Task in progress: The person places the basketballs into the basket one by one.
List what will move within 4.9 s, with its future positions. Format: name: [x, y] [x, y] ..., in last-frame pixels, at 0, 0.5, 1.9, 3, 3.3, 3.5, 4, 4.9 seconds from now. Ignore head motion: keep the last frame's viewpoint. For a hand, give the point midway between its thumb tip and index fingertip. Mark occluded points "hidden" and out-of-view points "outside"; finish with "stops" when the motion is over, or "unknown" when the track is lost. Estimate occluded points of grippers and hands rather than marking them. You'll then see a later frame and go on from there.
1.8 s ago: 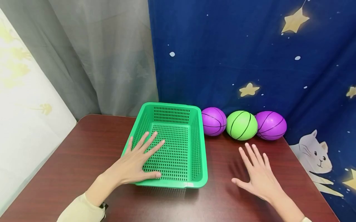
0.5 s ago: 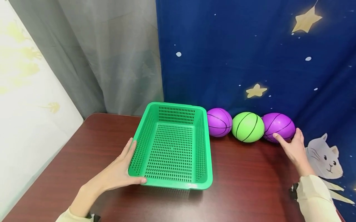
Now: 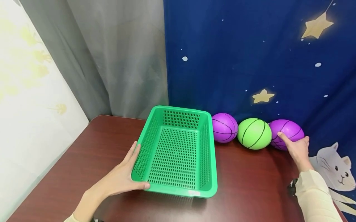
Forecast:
purple basketball: [286, 134] [287, 135] [269, 125] [208, 143] [199, 148] [194, 152] [186, 159] [185, 165]
right hand: [293, 135] [293, 135] [278, 128] [215, 142] [205, 146] [198, 150] [187, 158] [186, 157]

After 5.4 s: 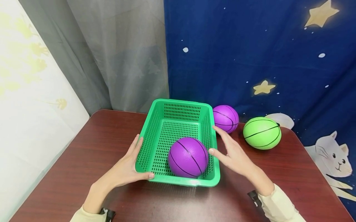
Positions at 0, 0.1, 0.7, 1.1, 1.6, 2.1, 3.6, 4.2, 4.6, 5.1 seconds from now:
green basketball: [262, 133] [262, 133] [259, 133] [261, 133] [260, 133] [261, 133] [256, 123] [239, 113] [217, 110] [202, 110]
right hand: [208, 138] [215, 135] [257, 124] [265, 126] [260, 130] [261, 132] [259, 123] [242, 113] [220, 110] [204, 109]

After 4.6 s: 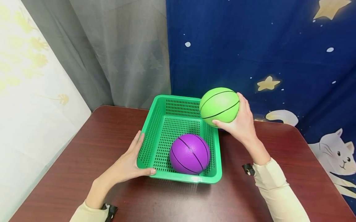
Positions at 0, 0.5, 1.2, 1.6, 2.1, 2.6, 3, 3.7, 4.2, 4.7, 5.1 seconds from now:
green basketball: [220, 107] [204, 108] [193, 116] [192, 121] stops
right hand: [222, 107] [206, 106] [194, 111] [192, 116] [190, 116] [190, 116] [191, 116] [214, 106] [226, 105] [228, 110] [227, 112]

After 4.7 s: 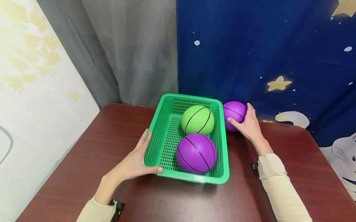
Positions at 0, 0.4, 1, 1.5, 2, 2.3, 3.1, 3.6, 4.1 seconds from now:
purple basketball: [235, 116] [234, 116] [235, 116] [236, 116] [237, 116] [237, 116] [243, 112] [241, 105] [227, 99]
right hand: [236, 110] [235, 113] [235, 113] [237, 114] [238, 114] [238, 114] [245, 110] [244, 103] [231, 97]

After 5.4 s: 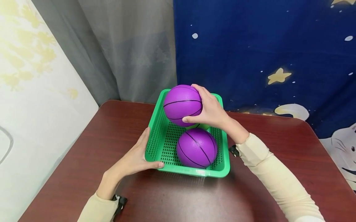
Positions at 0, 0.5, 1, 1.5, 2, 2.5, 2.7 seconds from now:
purple basketball: [183, 105] [176, 110] [175, 106] [169, 111] [169, 107] [170, 99] [171, 95]
right hand: [183, 101] [176, 106] [171, 107] [163, 112] [167, 101] [172, 89] [174, 86]

